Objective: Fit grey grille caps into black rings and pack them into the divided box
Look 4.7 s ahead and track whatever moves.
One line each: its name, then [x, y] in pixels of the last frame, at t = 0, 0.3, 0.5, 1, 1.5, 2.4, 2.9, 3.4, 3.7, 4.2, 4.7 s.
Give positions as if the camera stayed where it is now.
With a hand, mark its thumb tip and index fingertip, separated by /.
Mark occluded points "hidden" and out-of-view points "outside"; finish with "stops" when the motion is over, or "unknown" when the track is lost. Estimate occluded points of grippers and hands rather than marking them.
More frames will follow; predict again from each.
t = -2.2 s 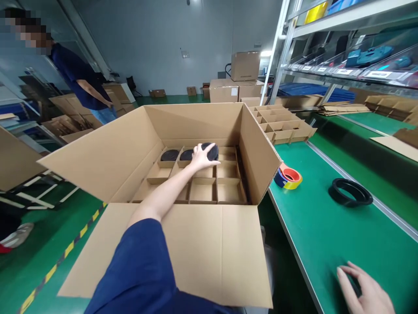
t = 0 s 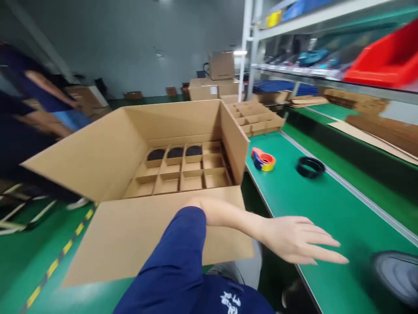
grey grille cap in black ring: hidden [288, 226] [240, 193] [211, 142] hidden hidden hidden hidden hidden hidden hidden
black ring: [310, 167] [310, 167] [310, 167] [310, 167] [310, 167] [310, 167] [318, 164] [390, 253] outside hidden hidden
grey grille cap: hidden hidden hidden hidden hidden outside outside outside outside [408, 261] outside
left hand: [312, 261]/[336, 259] [286, 258]/[305, 222] [242, 222]/[252, 185] [220, 149]/[211, 136] [221, 150]/[214, 145] [317, 195]/[334, 186] [320, 170]/[316, 167] [361, 262]/[395, 272] outside [365, 203]/[394, 225] [369, 208]/[405, 237]

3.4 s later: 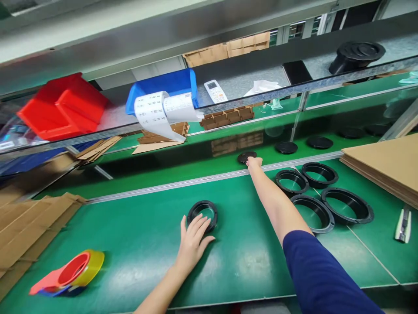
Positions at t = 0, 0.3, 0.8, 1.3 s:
grey grille cap: [247, 158] [202, 184] [165, 271] [180, 258]
left hand: [208, 235]/[212, 222] [196, 221]/[187, 201] [134, 250]/[170, 225] [146, 242]/[183, 218]
right hand: [245, 155]/[245, 156] [212, 184]/[218, 187] [189, 242]/[184, 234] [196, 228]/[183, 230]

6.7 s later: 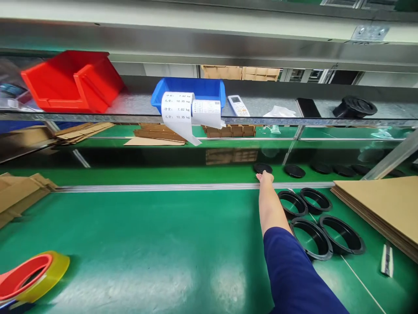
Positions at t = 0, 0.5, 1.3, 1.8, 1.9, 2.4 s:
grey grille cap: [263, 168] [203, 188] [196, 269] [199, 261] [192, 260] [271, 251]
right hand: [263, 169]/[262, 170] [210, 193]/[211, 196] [205, 258]/[191, 257] [208, 268]/[191, 247] [196, 305]/[187, 258] [267, 277]/[261, 222]

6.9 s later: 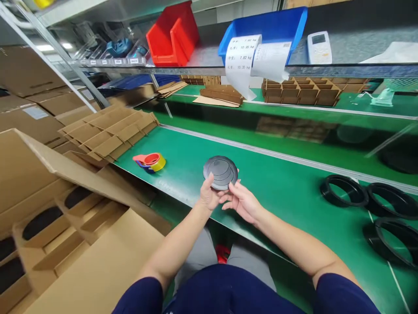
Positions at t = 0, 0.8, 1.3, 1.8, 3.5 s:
grey grille cap: [220, 173] [222, 193] [230, 188] [267, 195] [190, 218]
black ring: [344, 191] [344, 191] [344, 191] [344, 191] [222, 211]
left hand: [212, 173]/[226, 167] [198, 180]/[224, 176] [205, 172]/[232, 171] [247, 175]/[266, 182] [215, 230]/[219, 194]
right hand: [230, 181]/[225, 186] [230, 189]/[221, 185] [249, 182]/[232, 173] [252, 217]/[257, 177] [203, 202]/[202, 186]

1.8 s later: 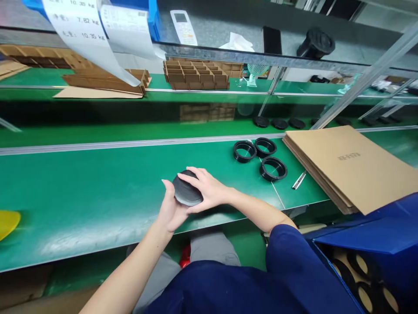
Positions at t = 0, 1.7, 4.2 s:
grey grille cap: [187, 188] [72, 290] hidden
grey grille cap: [261, 122] hidden [227, 117]
black ring: [244, 151] [155, 229] hidden
left hand: [166, 177]/[191, 173] [145, 261]/[132, 218] [184, 203]/[186, 186]
right hand: [187, 214]/[179, 174] [111, 241]/[108, 221] [228, 118]/[227, 119]

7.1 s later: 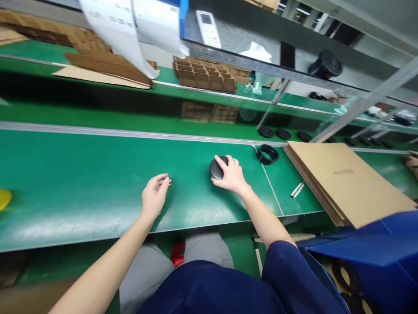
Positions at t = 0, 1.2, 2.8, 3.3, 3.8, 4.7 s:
grey grille cap: [219, 168] [152, 199] hidden hidden hidden hidden
grey grille cap: [266, 132] [266, 132] [266, 132] [256, 125] [167, 147] [136, 215]
black ring: [217, 175] [153, 214] hidden hidden hidden hidden
left hand: [168, 180]/[167, 177] [164, 222]/[146, 189] unknown
right hand: [215, 181]/[217, 158] [155, 196]/[163, 183] [201, 139]/[201, 139] [257, 129]/[253, 128] [178, 155]/[180, 163] [135, 225]/[123, 189]

